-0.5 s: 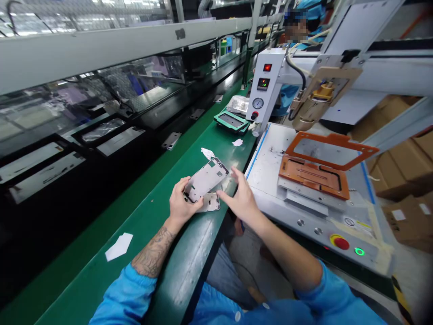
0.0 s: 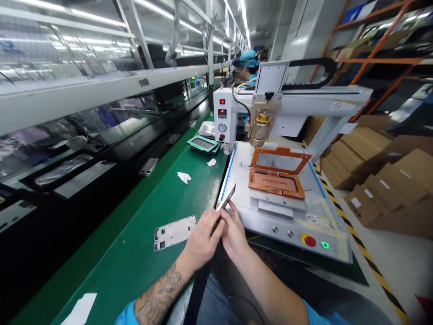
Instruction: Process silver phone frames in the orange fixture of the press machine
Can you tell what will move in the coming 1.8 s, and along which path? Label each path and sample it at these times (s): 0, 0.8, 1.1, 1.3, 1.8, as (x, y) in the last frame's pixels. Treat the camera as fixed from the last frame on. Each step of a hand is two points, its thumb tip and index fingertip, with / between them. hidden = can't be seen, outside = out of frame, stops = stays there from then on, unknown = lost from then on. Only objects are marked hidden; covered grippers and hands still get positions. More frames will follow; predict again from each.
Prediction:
silver phone frame: (226, 198) (244, 223) (277, 193) (268, 180) (270, 180)
left hand: (215, 229)/(223, 220) (235, 287)/(243, 278) (231, 265)/(241, 255) (231, 264)/(240, 253) (233, 262)/(241, 248)
right hand: (221, 209)/(228, 199) (241, 231)/(240, 211) (280, 208)/(275, 192) (278, 190)/(271, 178) (273, 190)/(270, 181)

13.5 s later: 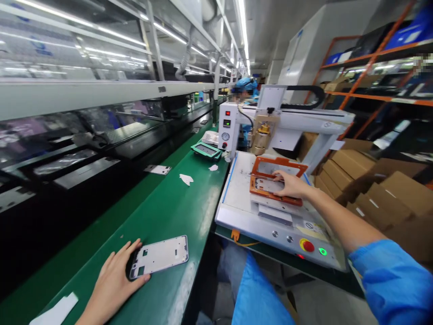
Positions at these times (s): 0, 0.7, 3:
silver phone frame: (269, 186) (173, 206) (173, 206)
silver phone frame: (159, 256) (160, 255) (272, 180)
left hand: (146, 268)/(141, 242) (152, 274)/(145, 239) (151, 273)/(147, 256)
right hand: (279, 192)/(277, 175) (170, 245)/(163, 220) (231, 226)/(226, 206)

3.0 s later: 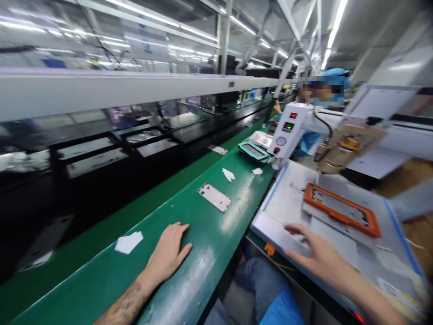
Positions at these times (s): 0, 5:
right hand: (269, 238)/(267, 215) outside

